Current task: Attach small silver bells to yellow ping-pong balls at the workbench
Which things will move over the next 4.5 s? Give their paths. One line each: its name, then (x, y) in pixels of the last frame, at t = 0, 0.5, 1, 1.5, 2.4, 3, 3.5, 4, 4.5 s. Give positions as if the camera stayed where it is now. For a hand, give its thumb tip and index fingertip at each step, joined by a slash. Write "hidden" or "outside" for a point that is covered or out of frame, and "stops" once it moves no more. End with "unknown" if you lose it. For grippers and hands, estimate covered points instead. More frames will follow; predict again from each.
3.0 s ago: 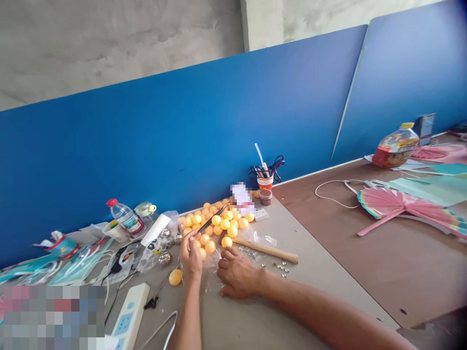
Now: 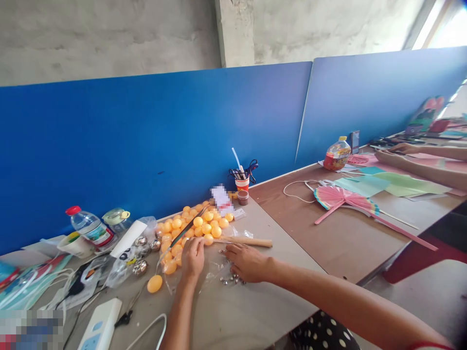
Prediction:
left hand: (203, 240)/(206, 241) (204, 239)/(206, 240) (204, 240)/(207, 240) (219, 252)/(215, 237) (205, 241)/(208, 243) stops
right hand: (232, 269)/(225, 258) (229, 265)/(230, 264) (247, 256)/(241, 257) (234, 234)/(230, 237) (222, 266)/(216, 262) (253, 266)/(242, 258) (268, 265)/(258, 259) (239, 280)/(233, 261) (227, 274)/(221, 260)

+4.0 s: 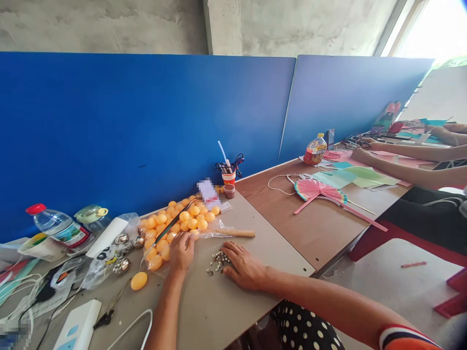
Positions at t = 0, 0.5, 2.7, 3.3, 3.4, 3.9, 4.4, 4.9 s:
yellow ping-pong ball: hidden hidden (201, 264) (201, 259) (201, 258) (199, 256) (194, 249) (196, 248)
left hand: (192, 235)/(195, 238) (192, 236)/(195, 238) (205, 260)/(208, 252) (208, 259)/(201, 241) (208, 261)/(202, 241) (201, 262)/(202, 244) (197, 254)/(193, 242) (198, 250)/(193, 244)
right hand: (224, 270)/(219, 253) (212, 265)/(207, 253) unknown

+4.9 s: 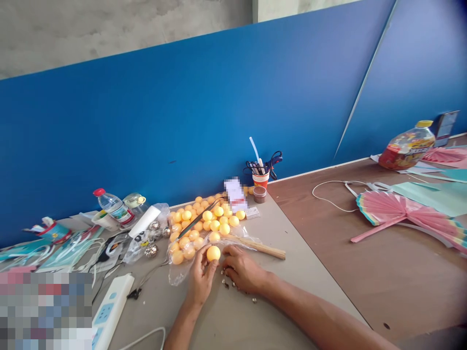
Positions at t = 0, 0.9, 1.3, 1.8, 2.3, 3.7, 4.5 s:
yellow ping-pong ball: (213, 254) (213, 253) (216, 254) (216, 253) (219, 256) (218, 259) (220, 262)
small silver bell: hidden hidden hidden (227, 253) (227, 258) (228, 260) (227, 263)
left hand: (215, 257)/(211, 247) (216, 258)/(212, 247) (216, 257)/(215, 247) (216, 257)/(216, 247) (223, 262)/(219, 245) (223, 265)/(220, 249) (222, 269)/(219, 251)
right hand: (225, 270)/(223, 273) (230, 262)/(225, 264) (228, 255)/(229, 256) (228, 254)/(228, 252) (227, 257)/(229, 257) (226, 259)/(228, 260) (225, 264)/(228, 262)

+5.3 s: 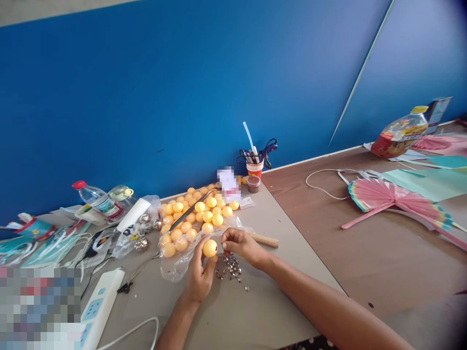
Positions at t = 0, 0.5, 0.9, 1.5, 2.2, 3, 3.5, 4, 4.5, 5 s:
small silver bell: hidden hidden (211, 247) (211, 247) (210, 248) (216, 251) (216, 251) (216, 253) stops
right hand: (220, 247)/(223, 246) (226, 256)/(226, 260) (228, 252)/(225, 258) (227, 255)/(223, 260) (229, 253)/(216, 258) (219, 250)/(222, 250) (219, 251)/(222, 251) (219, 252)/(222, 252) stops

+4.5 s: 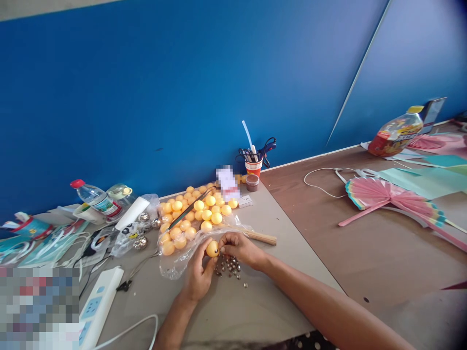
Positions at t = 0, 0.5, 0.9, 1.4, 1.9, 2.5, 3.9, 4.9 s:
small silver bell: (215, 252) (215, 254) hidden hidden hidden (212, 248) (204, 247) (206, 248)
small silver bell: (220, 250) (219, 252) (219, 253) (220, 253) (220, 253) (215, 246) (207, 248) (209, 248)
right hand: (219, 252)/(220, 252) (221, 252)/(220, 252) (223, 252)/(220, 253) (223, 252)/(221, 252) (223, 253)/(221, 251) (228, 242)/(224, 244) (227, 257)/(227, 259) (228, 251)/(226, 256)

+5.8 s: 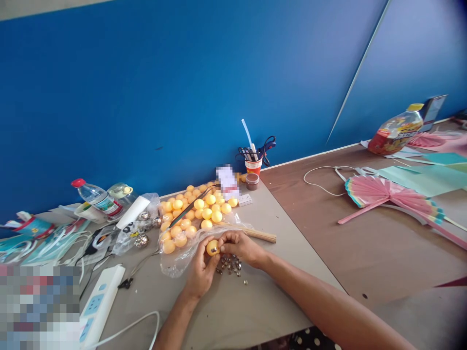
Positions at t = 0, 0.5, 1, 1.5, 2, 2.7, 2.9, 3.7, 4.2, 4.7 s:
right hand: (216, 249)/(220, 249) (217, 249)/(221, 252) (218, 251)/(220, 252) (220, 252)/(220, 253) (221, 252)/(220, 252) (228, 238)/(228, 239) (230, 253)/(227, 253) (228, 242)/(225, 249) (228, 259)/(225, 261) (227, 249)/(226, 256)

